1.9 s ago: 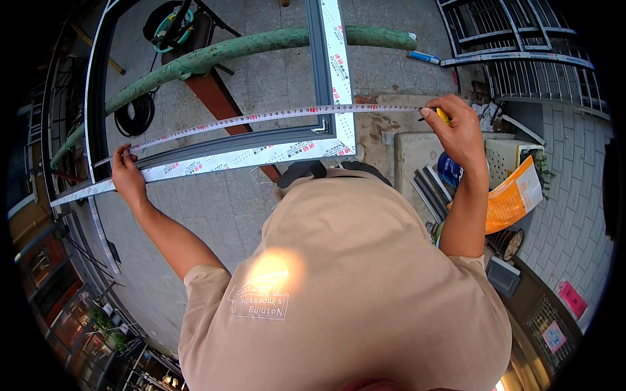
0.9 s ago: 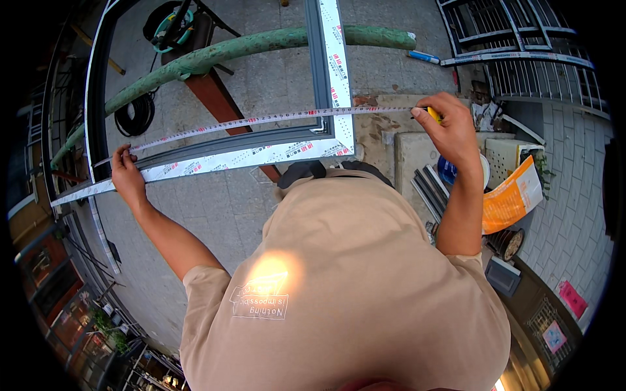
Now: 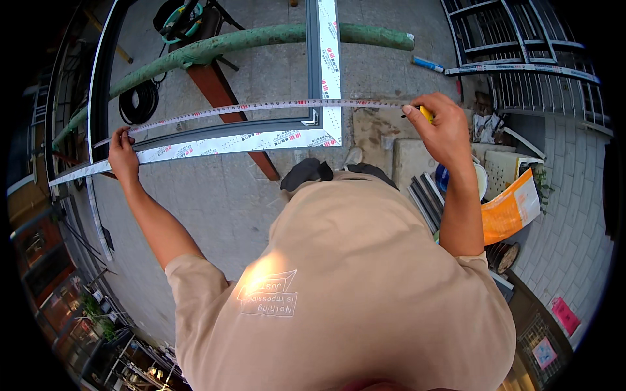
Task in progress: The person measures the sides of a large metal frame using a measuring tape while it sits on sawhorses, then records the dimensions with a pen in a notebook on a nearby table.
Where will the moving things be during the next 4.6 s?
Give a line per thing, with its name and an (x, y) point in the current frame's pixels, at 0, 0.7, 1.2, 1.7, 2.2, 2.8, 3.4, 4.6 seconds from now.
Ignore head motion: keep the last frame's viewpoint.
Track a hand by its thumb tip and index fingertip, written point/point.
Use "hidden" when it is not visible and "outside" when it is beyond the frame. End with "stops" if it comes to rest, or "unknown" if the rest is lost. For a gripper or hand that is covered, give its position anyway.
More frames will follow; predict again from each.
yellow measuring tape with white blade: (266, 105) (221, 79) (319, 36) (328, 55) (330, 66) (325, 92) (318, 94) (331, 98)
left hand: (124, 133)/(127, 129) (127, 69)/(129, 65) outside outside outside outside stops
right hand: (408, 110)/(416, 109) (408, 152)/(414, 151) (368, 238)/(369, 243) (336, 263)/(337, 270) (329, 259)/(329, 265) (324, 257)/(325, 262) (319, 256)/(320, 261) unknown

